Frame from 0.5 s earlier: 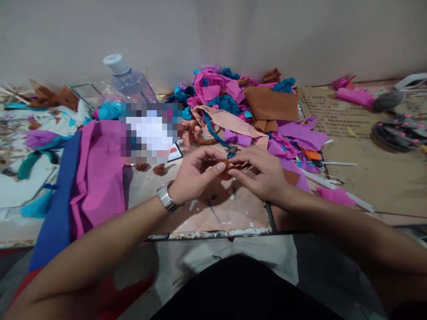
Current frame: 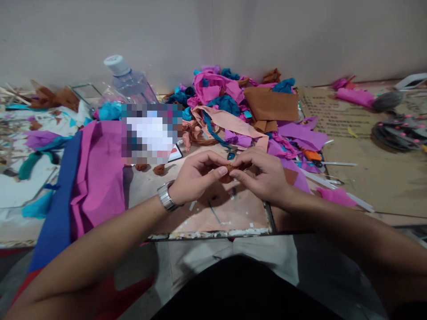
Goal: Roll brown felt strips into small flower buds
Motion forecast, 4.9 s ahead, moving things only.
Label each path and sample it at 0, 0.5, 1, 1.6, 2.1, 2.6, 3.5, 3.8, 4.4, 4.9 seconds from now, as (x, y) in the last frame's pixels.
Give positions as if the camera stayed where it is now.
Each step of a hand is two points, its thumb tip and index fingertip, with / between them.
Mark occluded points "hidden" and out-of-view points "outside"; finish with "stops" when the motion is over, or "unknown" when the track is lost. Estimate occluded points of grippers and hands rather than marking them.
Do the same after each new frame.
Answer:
brown felt strip with rolled bud: (228, 172) (230, 169) (229, 169) (233, 164) (234, 163) (229, 167) (228, 169) (228, 170) (230, 171) (228, 175)
left hand: (229, 170)/(228, 167) (230, 173)/(233, 166) (229, 168)/(233, 165) (234, 170)/(224, 178) (232, 167)/(223, 175) (225, 167)/(223, 165) (228, 166)/(229, 162) (229, 165)/(229, 164) (230, 168)/(232, 171) (230, 166)/(227, 173)
right hand: (230, 173)/(235, 169) (228, 176)/(236, 169) (230, 174)/(231, 162) (236, 165)/(234, 155) (239, 164)/(236, 155) (231, 173)/(229, 164) (229, 175)/(234, 167) (230, 173)/(234, 171) (232, 175)/(224, 165) (229, 176)/(225, 161)

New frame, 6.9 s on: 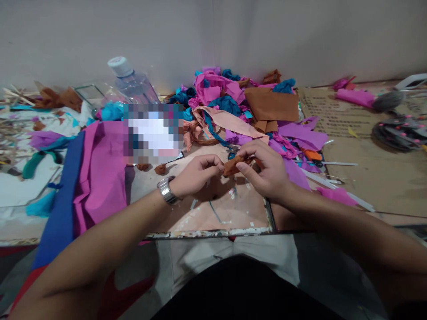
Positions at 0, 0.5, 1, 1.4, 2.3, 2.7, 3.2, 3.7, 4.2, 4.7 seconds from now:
brown felt strip with rolled bud: (232, 165) (231, 167) (229, 166) (228, 166) (225, 172) (226, 170) (228, 171) (233, 163) (233, 162) (230, 166)
left hand: (229, 168)/(221, 173) (232, 173)/(230, 161) (229, 167)/(227, 162) (230, 170)/(229, 162) (229, 180)/(226, 170) (230, 177)/(228, 163) (230, 178)/(219, 170) (228, 163)/(222, 171) (226, 162)/(220, 165) (230, 173)/(226, 164)
right hand: (238, 165)/(238, 161) (228, 178)/(232, 165) (231, 172)/(235, 168) (230, 173)/(235, 171) (230, 176)/(233, 175) (231, 173)/(232, 166) (231, 178)/(224, 167) (233, 172)/(238, 162) (233, 170)/(239, 161) (228, 179)/(232, 167)

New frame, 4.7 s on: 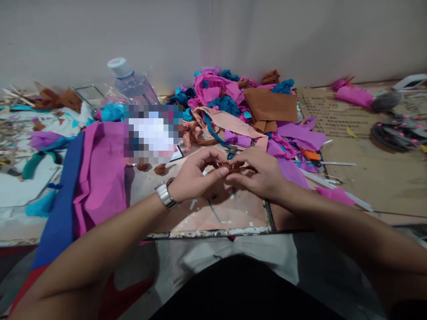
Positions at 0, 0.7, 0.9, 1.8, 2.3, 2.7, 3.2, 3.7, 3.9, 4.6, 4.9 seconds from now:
left hand: (229, 172)/(226, 163) (228, 170)/(229, 165) (228, 172)/(231, 164) (229, 176)/(232, 165) (230, 171)/(226, 165) (230, 176)/(229, 165) (226, 173)/(228, 165) (227, 174)/(227, 156) (229, 176)/(226, 155) (230, 179)/(229, 161) (226, 168)/(226, 160)

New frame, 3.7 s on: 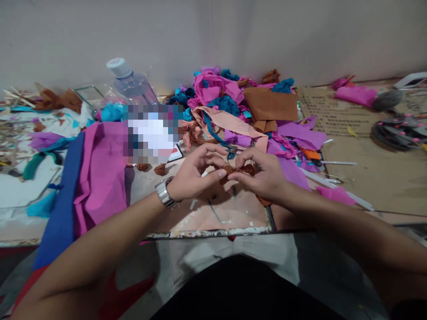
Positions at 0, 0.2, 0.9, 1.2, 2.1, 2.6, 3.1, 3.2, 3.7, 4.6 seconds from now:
left hand: (226, 174)/(227, 156) (228, 176)/(226, 154) (229, 179)/(229, 161) (225, 168)/(226, 160) (227, 170)/(224, 160) (221, 159)/(217, 168) (230, 175)/(226, 154) (230, 174)/(224, 150) (226, 167)/(222, 157) (225, 169)/(228, 161)
right hand: (228, 178)/(238, 169) (227, 182)/(226, 164) (226, 186)/(231, 169) (229, 177)/(235, 170) (233, 176)/(223, 166) (239, 169)/(234, 157) (232, 175)/(225, 162) (232, 176)/(224, 162) (229, 174)/(229, 163) (231, 170)/(234, 171)

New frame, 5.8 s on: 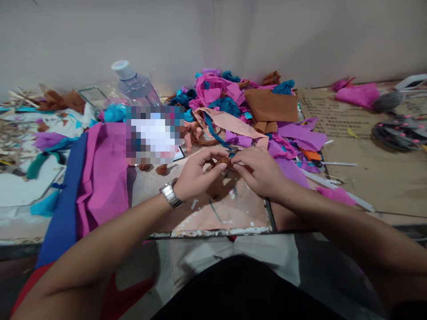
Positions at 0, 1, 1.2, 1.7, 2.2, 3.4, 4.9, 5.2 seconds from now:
left hand: (226, 166)/(227, 155) (230, 164)/(229, 161) (230, 163)/(227, 157) (223, 154)/(218, 164) (222, 155)/(217, 165) (228, 166)/(224, 160) (228, 172)/(230, 163) (229, 171)/(230, 160)
right hand: (235, 166)/(231, 167) (232, 168)/(232, 161) (234, 166)/(225, 158) (238, 163)/(230, 152) (240, 160)/(233, 151) (233, 170)/(235, 168) stops

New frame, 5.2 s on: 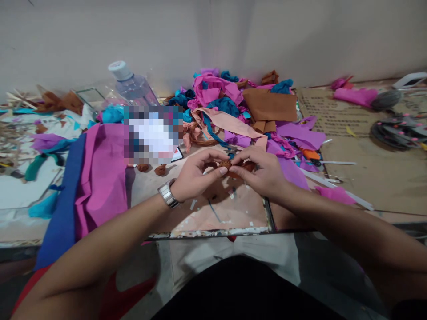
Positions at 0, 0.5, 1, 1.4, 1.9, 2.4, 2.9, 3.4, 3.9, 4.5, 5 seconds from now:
left hand: (228, 171)/(228, 160) (227, 171)/(228, 162) (229, 174)/(230, 162) (229, 172)/(225, 162) (227, 171)/(224, 156) (221, 157)/(216, 165) (218, 154)/(217, 163) (224, 158)/(218, 166) (228, 171)/(228, 158) (224, 165)/(228, 159) (225, 167)/(225, 163)
right hand: (230, 169)/(233, 165) (230, 169)/(232, 161) (228, 173)/(232, 162) (230, 172)/(233, 170) (229, 175)/(221, 163) (234, 168)/(236, 154) (232, 168)/(236, 155) (233, 166)/(236, 155) (228, 175)/(229, 161) (228, 173)/(233, 167) (228, 174)/(235, 171)

